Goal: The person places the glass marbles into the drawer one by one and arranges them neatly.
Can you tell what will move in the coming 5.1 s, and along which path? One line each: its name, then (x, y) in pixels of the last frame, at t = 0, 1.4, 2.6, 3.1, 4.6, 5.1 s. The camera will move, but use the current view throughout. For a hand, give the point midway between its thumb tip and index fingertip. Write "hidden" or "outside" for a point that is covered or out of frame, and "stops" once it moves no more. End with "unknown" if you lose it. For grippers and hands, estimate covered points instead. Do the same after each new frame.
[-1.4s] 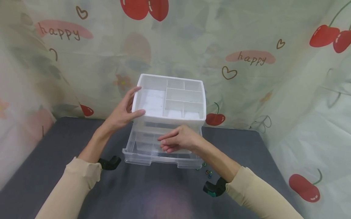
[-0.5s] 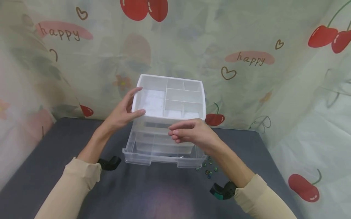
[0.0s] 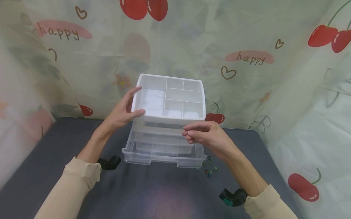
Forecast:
green glass marble: (216, 169) (216, 169) (216, 169) (216, 169) (218, 161) (219, 155)
right hand: (186, 131) (211, 149) (215, 161) (214, 166) (215, 158) (216, 153)

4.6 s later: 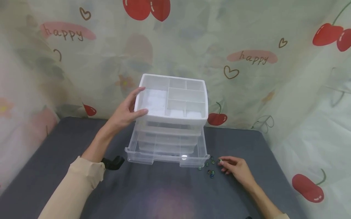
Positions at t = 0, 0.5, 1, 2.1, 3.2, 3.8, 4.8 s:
green glass marble: (220, 161) (221, 155) (220, 149) (209, 133) (178, 127) (166, 127) (165, 137)
right hand: (218, 158) (219, 153) (219, 148) (207, 134) (178, 129) (167, 130) (165, 140)

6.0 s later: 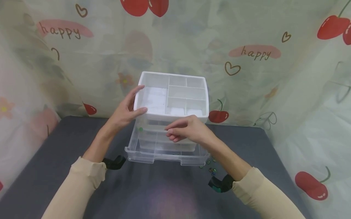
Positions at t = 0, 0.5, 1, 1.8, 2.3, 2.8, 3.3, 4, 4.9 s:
right hand: (168, 131) (180, 130) (192, 133) (207, 142) (213, 150) (215, 153) (215, 153) (215, 155) (212, 157)

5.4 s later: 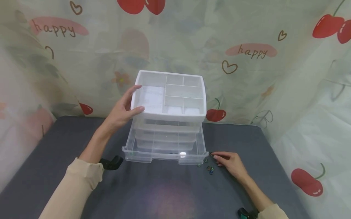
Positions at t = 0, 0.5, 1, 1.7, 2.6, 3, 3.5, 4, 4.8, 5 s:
green glass marble: (213, 155) (212, 153) (217, 145) (214, 138) (201, 128) (189, 126) (178, 125) (167, 126) (162, 130) (162, 130)
right hand: (212, 154) (213, 151) (216, 144) (213, 137) (201, 129) (190, 127) (180, 126) (170, 126) (164, 131) (164, 131)

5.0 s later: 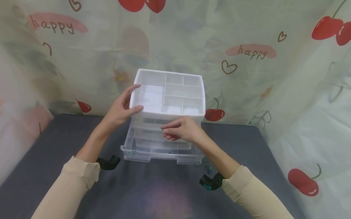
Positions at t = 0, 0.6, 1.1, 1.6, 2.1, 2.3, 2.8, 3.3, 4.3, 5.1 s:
green glass marble: (163, 130) (174, 151) (174, 151) (174, 151) (174, 151) hidden hidden hidden hidden hidden
right hand: (163, 130) (164, 130) (170, 124) (189, 124) (200, 127) (203, 129) (207, 136) (209, 141) (210, 146) (208, 151)

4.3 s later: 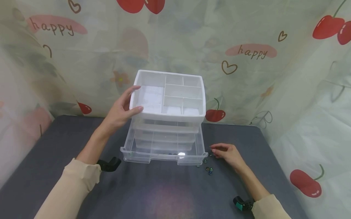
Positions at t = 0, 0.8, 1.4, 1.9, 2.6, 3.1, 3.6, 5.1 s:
dark green glass marble: (211, 155) (209, 154) (209, 153) (210, 150) (212, 144) (213, 138) (211, 135) (186, 129)
right hand: (210, 147) (208, 152) (208, 150) (209, 148) (210, 143) (212, 138) (209, 135) (187, 130)

